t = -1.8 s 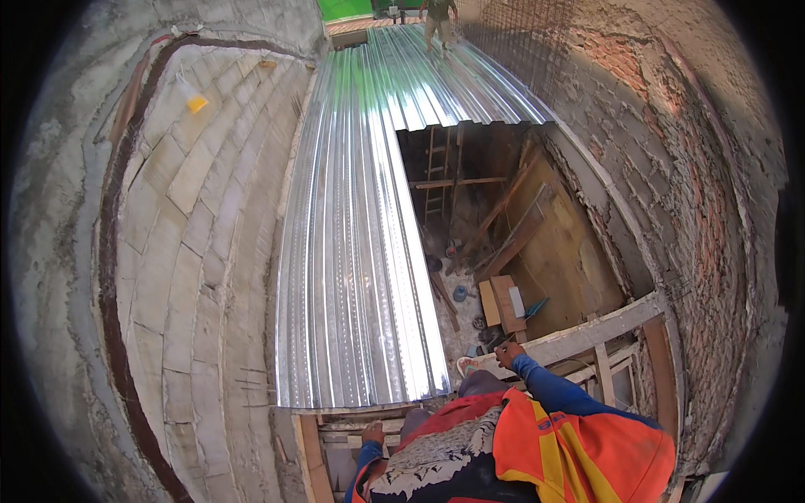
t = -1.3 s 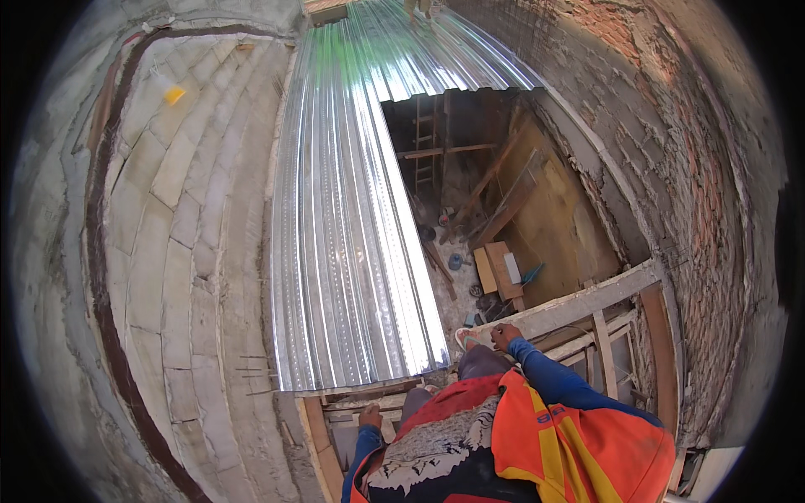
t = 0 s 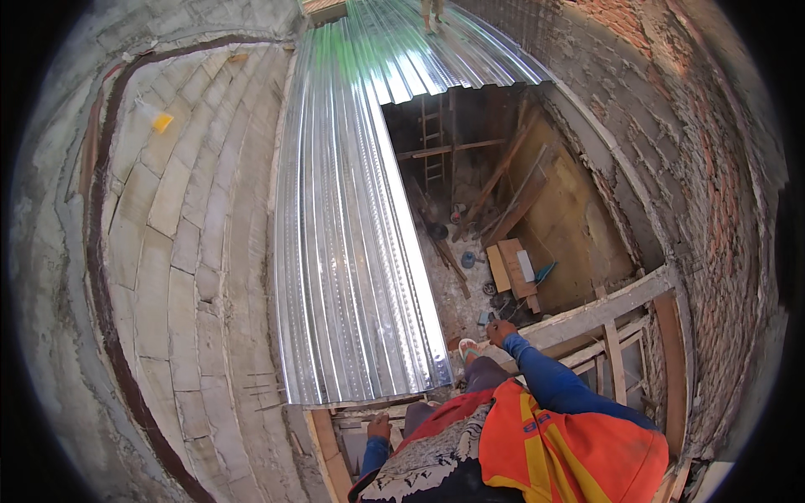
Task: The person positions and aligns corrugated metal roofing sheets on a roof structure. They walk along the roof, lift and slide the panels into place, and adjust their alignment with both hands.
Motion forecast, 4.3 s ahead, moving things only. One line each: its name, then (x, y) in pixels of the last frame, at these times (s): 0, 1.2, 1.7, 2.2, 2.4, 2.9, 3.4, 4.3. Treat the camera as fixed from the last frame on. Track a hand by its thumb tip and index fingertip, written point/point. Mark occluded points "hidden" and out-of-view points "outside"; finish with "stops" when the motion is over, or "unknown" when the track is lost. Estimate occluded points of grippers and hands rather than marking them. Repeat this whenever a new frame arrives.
left hand: (387, 415)/(386, 415) (389, 401)/(387, 399) (391, 394)/(390, 394) (398, 397)/(394, 393) (399, 396)/(395, 393) (394, 388)/(393, 387) stops
right hand: (489, 327)/(492, 330) (499, 333)/(501, 336) (503, 325)/(504, 330) (502, 322)/(504, 327) (503, 319)/(505, 324) (501, 315)/(502, 320) (500, 311)/(500, 313) (498, 303)/(500, 307)

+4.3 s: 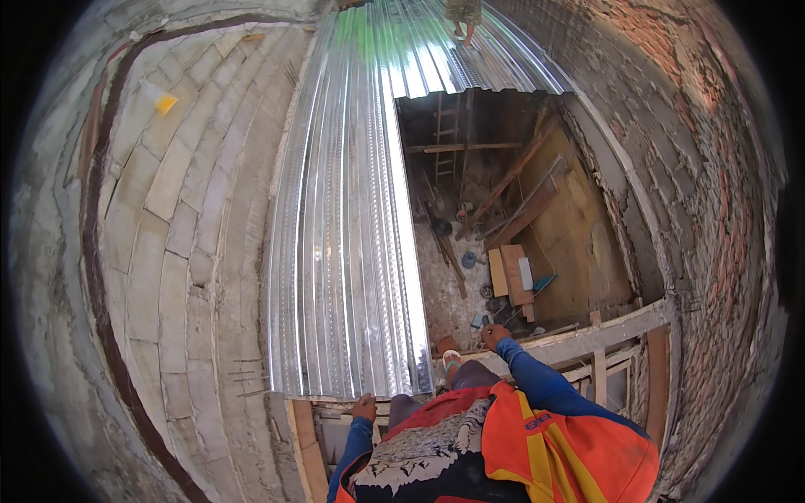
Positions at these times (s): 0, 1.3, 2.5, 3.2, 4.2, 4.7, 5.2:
left hand: (372, 395)/(370, 393) (376, 402)/(372, 400) (383, 445)/(377, 444) (284, 366)/(284, 362) (260, 292)/(263, 291) (267, 265)/(269, 265) (231, 158)/(232, 159)
right hand: (482, 330)/(484, 333) (484, 319)/(488, 325) (471, 304)/(476, 309) (367, 265)/(374, 270) (363, 213)/(366, 217) (367, 178)/(368, 184) (331, 149)/(335, 151)

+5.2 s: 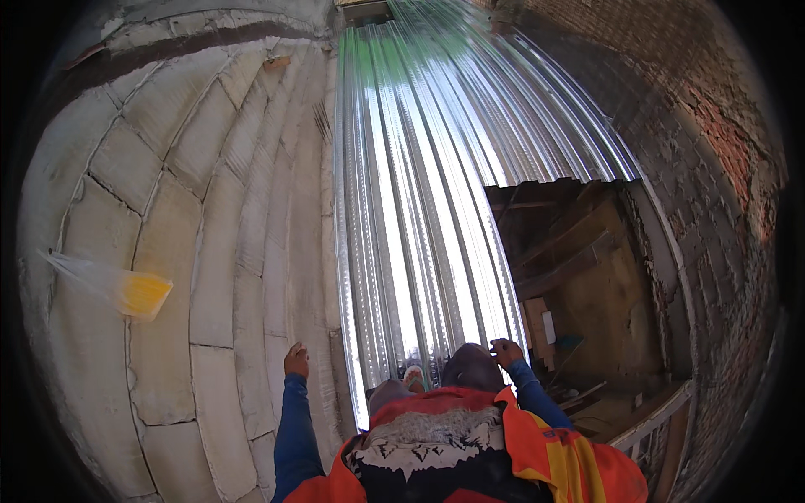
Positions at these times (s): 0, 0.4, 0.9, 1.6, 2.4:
left hand: (305, 350)/(303, 345) (364, 379)/(359, 374) (369, 278)/(367, 278) (353, 249)/(354, 250) (336, 267)/(337, 271)
right hand: (494, 348)/(493, 345) (510, 326)/(511, 329) (524, 222)/(521, 230) (481, 328)/(484, 326) (477, 286)/(474, 292)

